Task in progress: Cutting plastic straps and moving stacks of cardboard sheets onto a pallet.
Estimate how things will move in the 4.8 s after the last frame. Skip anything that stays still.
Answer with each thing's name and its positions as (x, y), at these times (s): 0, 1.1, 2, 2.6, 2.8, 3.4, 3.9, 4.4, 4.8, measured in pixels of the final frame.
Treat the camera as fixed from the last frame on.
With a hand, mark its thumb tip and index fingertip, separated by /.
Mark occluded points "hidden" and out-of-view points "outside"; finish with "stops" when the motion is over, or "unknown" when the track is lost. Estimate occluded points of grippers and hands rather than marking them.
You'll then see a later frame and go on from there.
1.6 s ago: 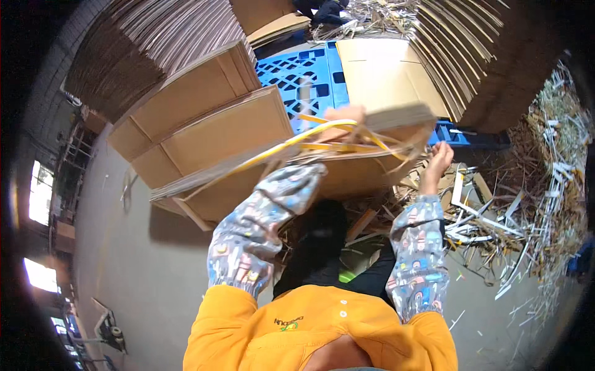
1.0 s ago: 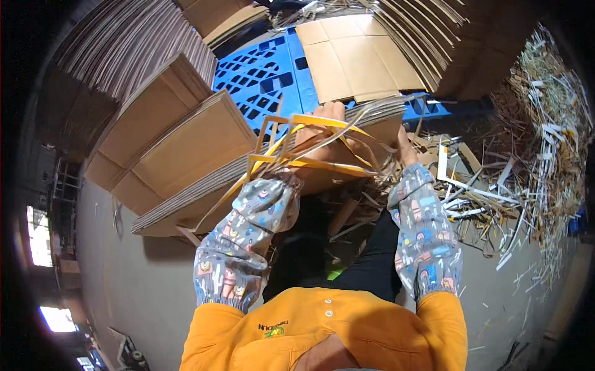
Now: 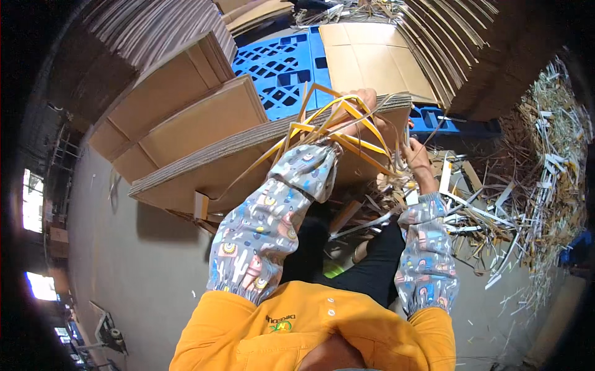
brown cardboard sheet stack: (270, 165) (268, 170) (258, 169) (268, 169) (261, 171) (264, 171) (261, 173) (262, 159) (273, 171)
tangled bundle of yellow, white and brown strips: (339, 134) (346, 144) (343, 145) (352, 155) (348, 153) (356, 149) (360, 159) (342, 153) (357, 162)
left hand: (375, 117)/(361, 98) (368, 103)/(361, 101) (375, 120)/(363, 104) (376, 127)/(370, 103) (376, 117)/(369, 101) (394, 116)/(389, 100) (401, 129)/(398, 115) (390, 135)/(392, 110) (399, 114)/(397, 104)
right hand: (398, 142)/(399, 143) (398, 147)/(400, 147) (397, 145)/(398, 145) (408, 144)/(404, 143) (409, 111)/(414, 113) (415, 105)/(414, 112) (428, 125)/(424, 131) (416, 124)/(414, 129) (413, 118)/(414, 122)

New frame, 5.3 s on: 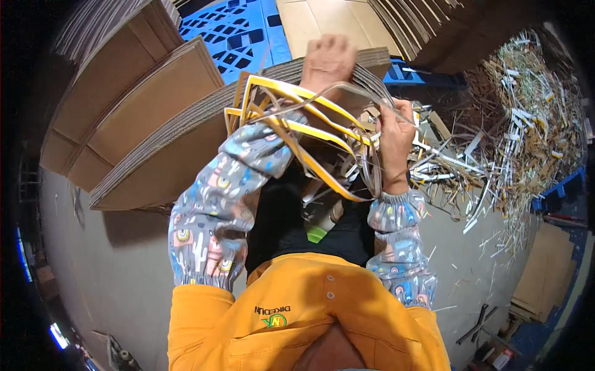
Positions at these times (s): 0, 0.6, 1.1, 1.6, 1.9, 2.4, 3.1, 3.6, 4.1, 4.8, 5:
brown cardboard sheet stack: (237, 134) (246, 131) (243, 133) (229, 144) (218, 141) (214, 144) (214, 144) (214, 143) (241, 134) (230, 142) (232, 142)
tangled bundle of yellow, white and brown strips: (316, 130) (281, 159) (257, 201) (227, 194) (223, 173) (199, 177) (195, 201) (183, 213) (182, 239) (172, 268) (196, 257)
left hand: (350, 61)/(349, 50) (313, 90)/(313, 76) (232, 125)/(214, 100) (257, 112)/(230, 89) (263, 98)/(243, 75) (235, 113)/(219, 91) (218, 122)/(195, 103) (206, 114)/(192, 99) (183, 150)/(168, 124) (173, 148)/(161, 143) (168, 147)/(159, 143)
right hand: (384, 100)/(383, 104) (359, 166)/(362, 167) (409, 149)/(415, 137) (295, 89)/(293, 65) (301, 93)/(293, 74) (265, 92)/(255, 64) (257, 99)/(254, 77) (248, 128)/(239, 118) (244, 170)/(246, 151) (251, 238)/(248, 212) (307, 88)/(294, 54)

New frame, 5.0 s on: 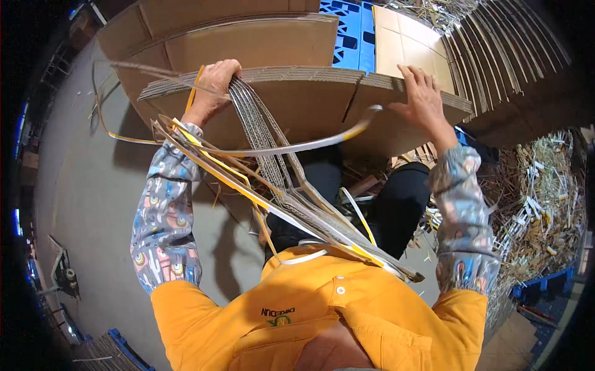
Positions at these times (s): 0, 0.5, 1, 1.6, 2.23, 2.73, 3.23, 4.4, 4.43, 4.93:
brown cardboard sheet stack: (311, 109) (307, 110) (326, 109) (310, 128) (317, 120) (320, 118) (319, 124) (347, 91) (338, 86) (388, 84)
tangled bundle of yellow, white and brown strips: (274, 190) (282, 177) (296, 171) (227, 216) (137, 225) (226, 228) stops
left hand: (241, 82)/(236, 72) (276, 75)/(274, 67) (279, 86)/(285, 72) (199, 167)/(181, 170) (131, 261)/(126, 256) (211, 176)/(195, 160) (222, 127)/(217, 117) (371, 16)/outside (386, 12)/outside (474, 37)/(473, 10)
right hand: (396, 99)/(403, 65) (432, 123)/(438, 100) (396, 86)/(412, 91) (412, 90)/(412, 87) (413, 93)/(410, 80) (419, 92)/(414, 79) (395, 96)/(401, 98) (358, 166)/(352, 162) (360, 168)/(354, 163) (372, 151)/(363, 131)

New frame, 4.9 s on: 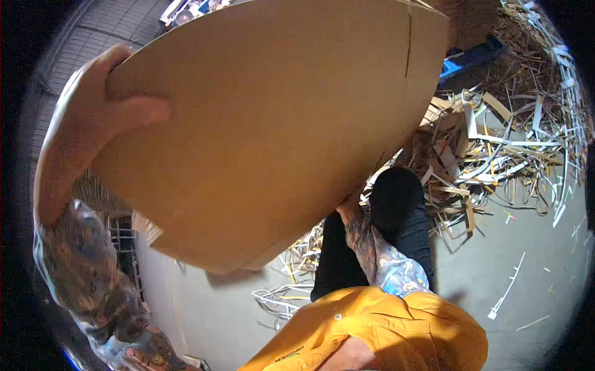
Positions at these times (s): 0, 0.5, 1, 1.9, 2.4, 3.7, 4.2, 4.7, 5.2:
brown cardboard sheet stack: (279, 125) (213, 154) (245, 90) (331, 41) (342, 44) (320, 49) stops
cardboard sheet stack with yellow printed faces: (189, 215) (189, 215) (189, 215) (189, 215) (189, 215) (224, 202) (209, 218) (205, 247) (199, 254)
large brown cardboard sheet stack: (152, 203) (152, 203) (152, 203) (152, 203) (152, 203) (152, 203) (152, 203) (204, 168) (198, 172)
left hand: (148, 114)/(143, 78) (140, 291)/(125, 269) (213, 199)/(209, 192) (309, 95)/(311, 97) (318, 88)/(321, 94) (232, 158)/(203, 145) (228, 162)/(207, 154) (232, 219)/(212, 221) (231, 219)/(212, 220)
right hand: (354, 169)/(334, 157) (374, 111)/(351, 97) (474, 52)/(431, 35) (398, 55)/(400, 61) (400, 54)/(404, 66) (441, 159)/(439, 156) (333, 129)/(332, 128) (182, 120)/(169, 111) (179, 123)/(170, 112)

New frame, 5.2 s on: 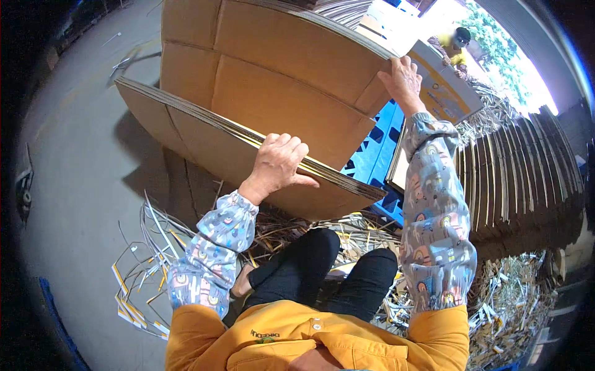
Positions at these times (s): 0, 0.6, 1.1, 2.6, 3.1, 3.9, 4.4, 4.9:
cardboard sheet stack with yellow printed faces: (242, 158) (241, 163) (234, 172) (218, 177) (223, 177) (244, 182) (233, 222) (258, 183)
large brown cardboard sheet stack: (274, 74) (251, 75) (260, 80) (273, 81) (277, 96) (280, 108) stops
left hand: (317, 184)/(297, 156) (311, 179)/(310, 130) (307, 142)/(286, 144) (247, 223)/(258, 185) (251, 204)/(254, 184) (234, 211)/(254, 186) (157, 204)/(173, 177) (212, 161)/(235, 128)
right hand: (381, 74)/(391, 62) (360, 96)/(378, 80) (365, 86)/(381, 76) (380, 71)/(385, 60) (391, 79)/(398, 65) (328, 229)/(343, 202) (277, 267)/(299, 245) (311, 221)/(345, 203)

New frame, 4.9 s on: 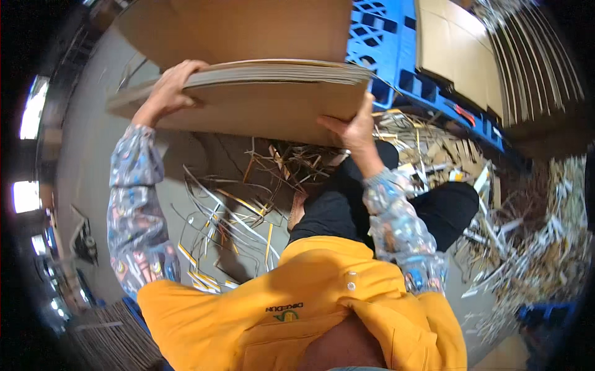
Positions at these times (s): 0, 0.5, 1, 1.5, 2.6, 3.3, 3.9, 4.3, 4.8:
cardboard sheet stack with yellow printed faces: (256, 102) (345, 75) (381, 93) (381, 93) (384, 74) (375, 72) (365, 70) (367, 76) (361, 76)
bundle of yellow and brown edge strips: hidden hidden hidden hidden hidden (451, 51) (441, 81) (437, 82) (413, 95)
left hand: (198, 102)/(204, 65) (241, 67)/(242, 30) (372, 77)/(371, 44) (342, 86)/(346, 48) (383, 60)/(373, 28) (400, 45)/(387, 14) (390, 35)/(390, 13) (393, 41)/(394, 20) (377, 55)/(398, 23)
right hand: (320, 119)/(354, 88) (427, 59)/(438, 30) (497, 134)/(494, 121) (478, 125)/(458, 114) (471, 105)/(473, 102) (480, 88)/(496, 84) (445, 136)/(466, 114) (440, 138)/(451, 117) (416, 122)/(423, 113)

